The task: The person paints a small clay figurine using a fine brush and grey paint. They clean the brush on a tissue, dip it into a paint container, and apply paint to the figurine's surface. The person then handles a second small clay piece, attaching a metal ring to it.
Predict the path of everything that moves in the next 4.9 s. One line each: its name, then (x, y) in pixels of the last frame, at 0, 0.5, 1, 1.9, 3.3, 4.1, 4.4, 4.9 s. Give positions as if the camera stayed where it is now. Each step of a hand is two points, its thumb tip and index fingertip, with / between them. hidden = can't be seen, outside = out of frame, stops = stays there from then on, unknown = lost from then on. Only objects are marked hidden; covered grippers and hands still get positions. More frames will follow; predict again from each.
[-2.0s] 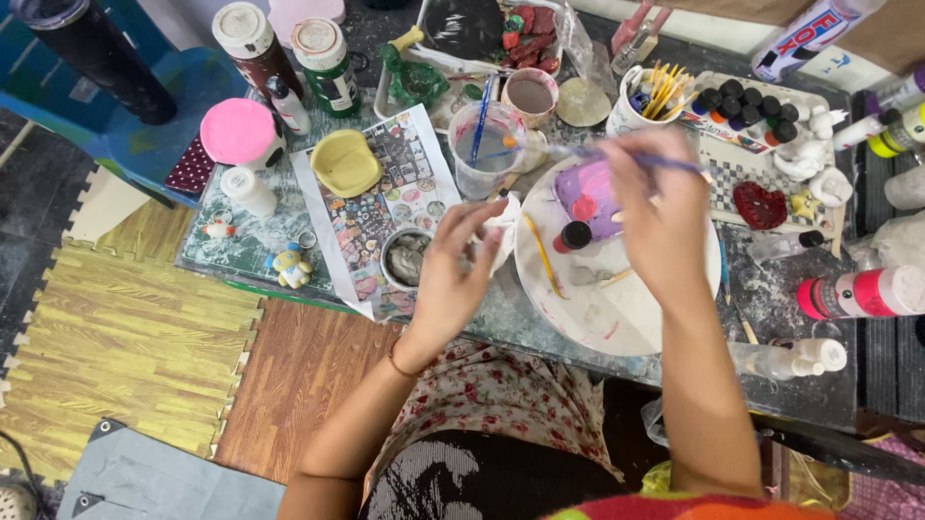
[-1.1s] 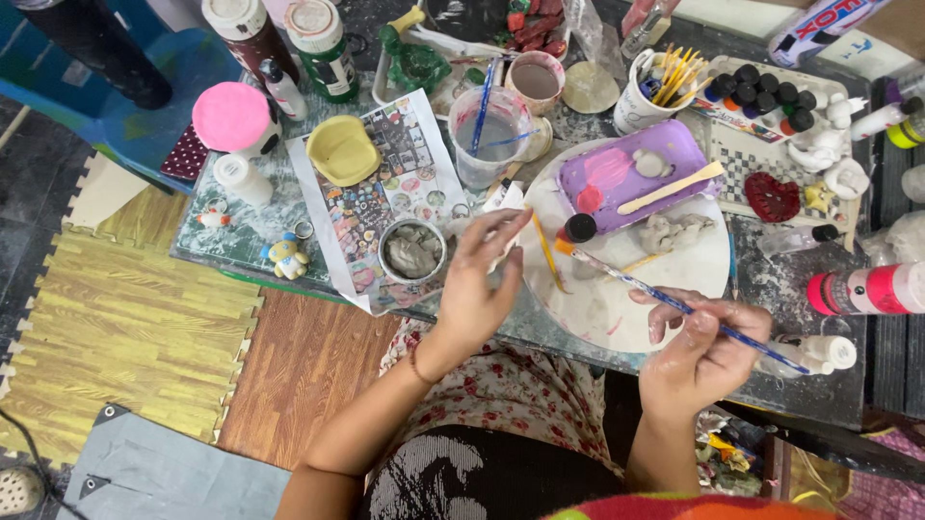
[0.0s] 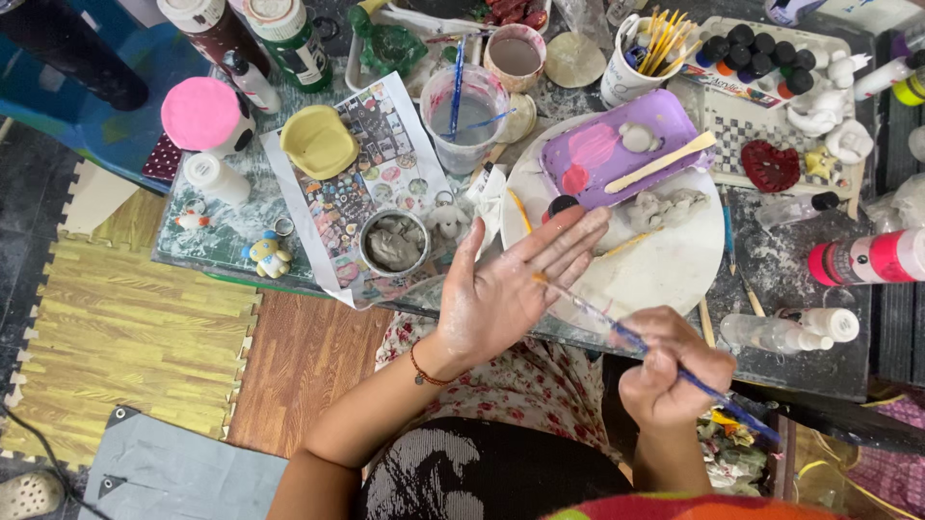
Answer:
blue paintbrush with orange bristles: (653, 357) (618, 333) (575, 347) (609, 331) (595, 316) (587, 301) (597, 304) (582, 308)
left hand: (479, 214)/(584, 208) (479, 203)/(594, 200) (477, 198)/(594, 203) (428, 190)/(549, 172) (406, 187)/(522, 156) (398, 192)/(512, 155) (401, 197)/(513, 157) (405, 200)/(512, 161)
right hand: (637, 350)/(631, 361) (593, 310)/(595, 336) (563, 317)/(576, 328) (598, 325)/(596, 338) (589, 329)/(577, 347) (575, 303)/(563, 303) (551, 319)/(557, 340) (554, 303)/(555, 312)

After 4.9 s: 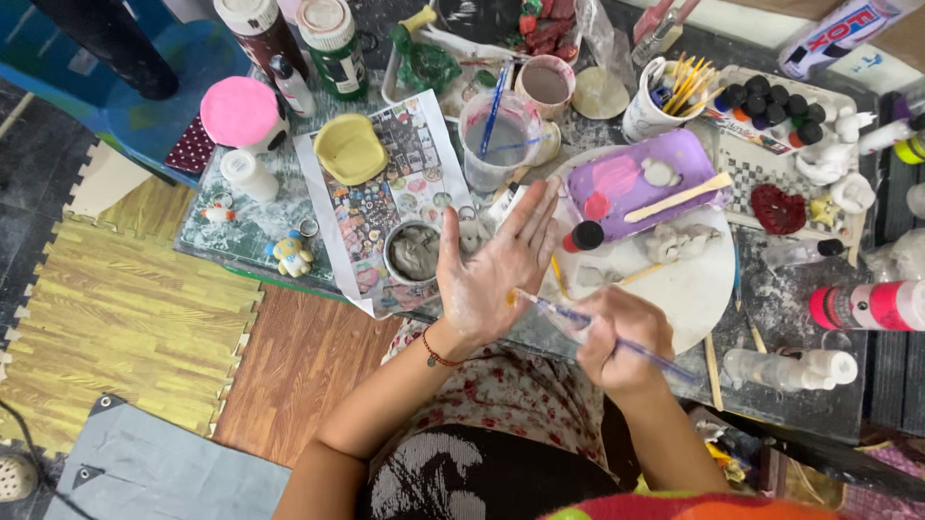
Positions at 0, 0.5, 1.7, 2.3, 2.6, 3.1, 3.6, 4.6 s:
blue paintbrush with orange bristles: (601, 332) (605, 341) (716, 345) (676, 366) (581, 324) (541, 343) (649, 305) (780, 418)
white tissue: (504, 207) (504, 207) (515, 230) (528, 263) (538, 296) (496, 306) (598, 296) (656, 361)
left hand: (443, 214)/(546, 187) (439, 210)/(543, 184) (507, 256)/(522, 203) (506, 277)/(510, 238) (497, 232)/(573, 197) (477, 205)/(567, 169) (573, 283)/(599, 286) (564, 293)/(606, 327)
right hand: (574, 325)/(574, 334) (573, 323)/(570, 336) (737, 333)/(726, 328) (687, 359)/(664, 329) (542, 294)/(559, 276) (506, 312)/(519, 300) (620, 285)/(645, 269) (849, 431)/(785, 406)

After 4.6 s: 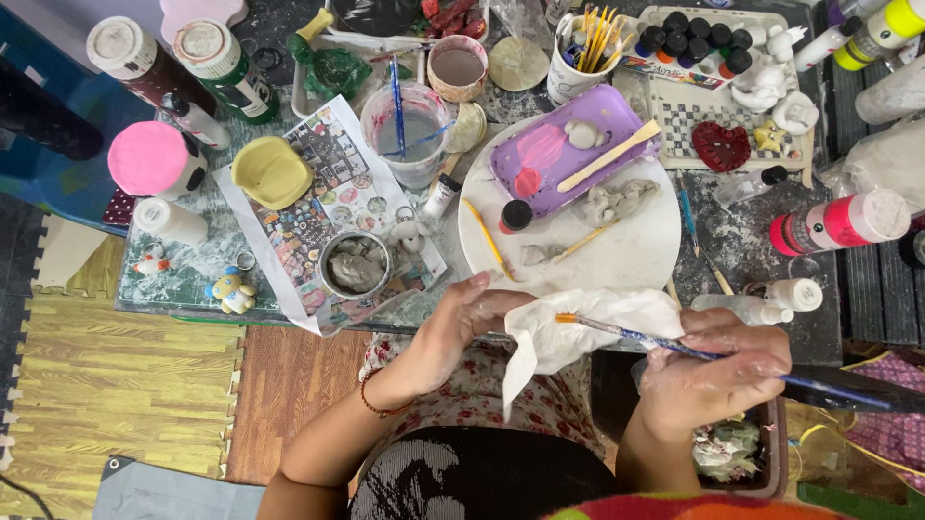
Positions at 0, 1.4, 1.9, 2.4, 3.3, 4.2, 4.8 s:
blue paintbrush with orange bristles: (715, 360) (611, 310) (614, 307) (659, 375) (597, 343) (575, 340) (491, 129)
white tissue: (578, 329) (559, 384) (555, 369) (580, 306) (510, 305) (531, 241) (429, 253)
left hand: (482, 277)/(535, 301) (553, 338)/(566, 333) (544, 307)/(565, 300) (544, 297)/(541, 284) (510, 258)/(531, 256) (493, 256)/(486, 245) (409, 235)/(412, 228)
right hand: (777, 362)/(723, 346) (658, 259)/(623, 294) (686, 281)/(641, 297) (670, 387)/(664, 356) (595, 351)/(586, 329) (557, 321)/(564, 311) (467, 128)/(472, 125)

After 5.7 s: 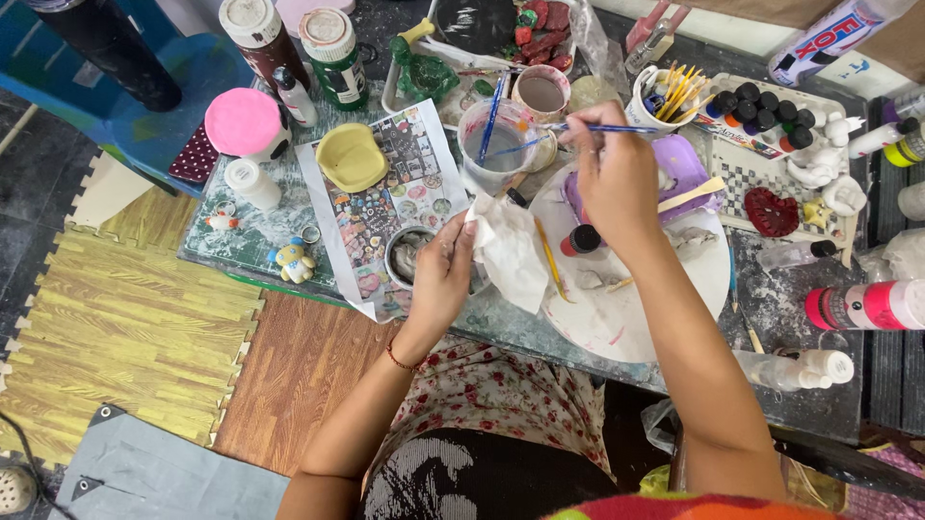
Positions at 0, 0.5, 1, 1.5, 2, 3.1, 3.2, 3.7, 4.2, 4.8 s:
blue paintbrush with orange bristles: (596, 127) (668, 272) (620, 350) (606, 401) (699, 388) (679, 373) (689, 354) (722, 318) (691, 303) (758, 316)
white tissue: (507, 250) (526, 264) (558, 270) (567, 273) (572, 288) (570, 281) (572, 288) (560, 278) (423, 188) (468, 198)
left hand: (473, 228)/(479, 212) (499, 260)/(523, 269) (536, 278)/(557, 280) (547, 280)/(575, 287) (548, 284)/(573, 280) (554, 286)/(570, 277) (557, 285)/(570, 290) (535, 284)/(549, 266) (386, 156)/(400, 138) (449, 188)/(441, 149)
right hand: (573, 122)/(579, 123) (672, 278)/(661, 264) (616, 362)/(620, 341) (592, 374)/(593, 353) (692, 361)/(682, 343) (661, 354)/(665, 335) (689, 337)/(689, 323) (742, 312)/(725, 307) (711, 294)/(692, 293) (775, 319)/(765, 318)

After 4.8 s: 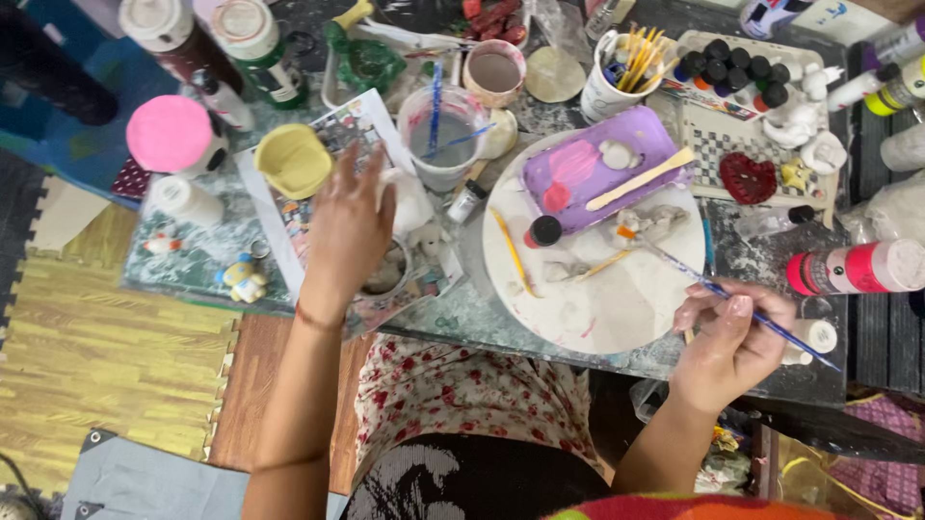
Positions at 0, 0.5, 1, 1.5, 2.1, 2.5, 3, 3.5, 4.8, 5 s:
blue paintbrush with orange bristles: (726, 298) (709, 300) (722, 303) (740, 309) (696, 319) (681, 320) (720, 324) (710, 326) (718, 299) (710, 297)
white tissue: (405, 199) (363, 156) stops
round white turntable: (594, 240) (611, 236) (608, 230) (618, 222) (635, 218) (635, 218) (635, 218) (635, 218) (614, 226) (612, 227)
purple palette tray: (601, 169) (618, 161) (603, 155) (601, 153) (610, 152) (610, 152) (610, 152) (610, 152) (578, 170) (570, 176)
left hand: (392, 186)/(379, 144) (554, 259)/(546, 177) (522, 264)/(537, 191) (522, 252)/(544, 211) (670, 336)/(683, 308) (677, 343)/(685, 311) (627, 312)/(636, 273) (625, 301)/(629, 296) (537, 248)/(521, 200) (537, 291)/(523, 250)
right hand: (742, 301)/(733, 298) (719, 299)/(719, 298) (742, 303)/(735, 306) (768, 312)/(749, 317) (732, 303)/(715, 303) (716, 299)/(694, 299) (742, 317)/(729, 316) (737, 327)/(724, 326) (735, 305)/(715, 291) (726, 303)/(704, 291)

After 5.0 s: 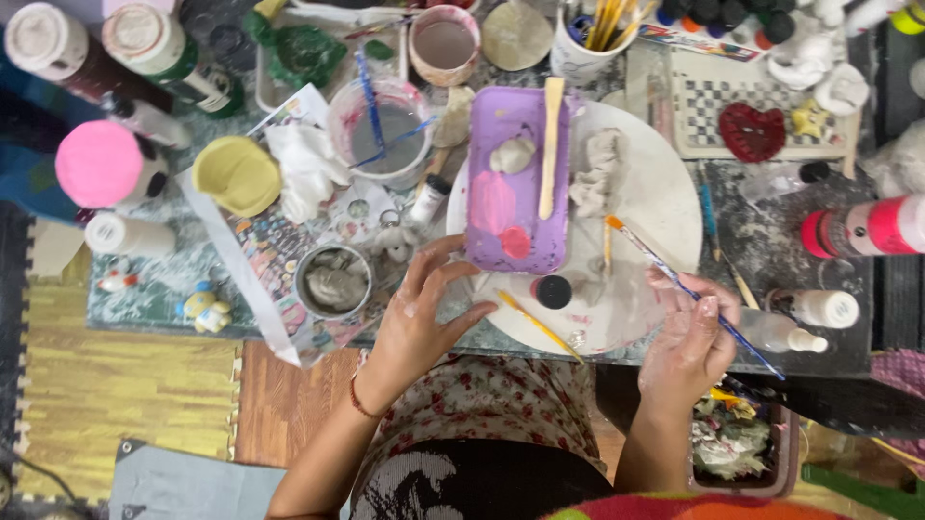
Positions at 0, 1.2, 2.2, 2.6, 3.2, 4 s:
blue paintbrush with orange bristles: (694, 296) (359, 280) (349, 269) (337, 265) stops
round white turntable: (574, 228) (551, 222) stops
purple palette tray: (517, 178) (515, 153) stops
small pale clay piece: hidden (311, 306) (292, 279) (284, 269) (287, 279) (294, 270)
left hand: (495, 310)/(473, 268) (314, 312)/(315, 297) (290, 290)/(281, 274) (277, 285)/(275, 262) (291, 296)/(277, 270) (286, 292)/(281, 262)
right hand: (711, 303)/(687, 288) (312, 311)/(354, 327) (304, 282)/(343, 304) (320, 282)/(318, 289) (309, 283)/(333, 297) (315, 280)/(301, 265)

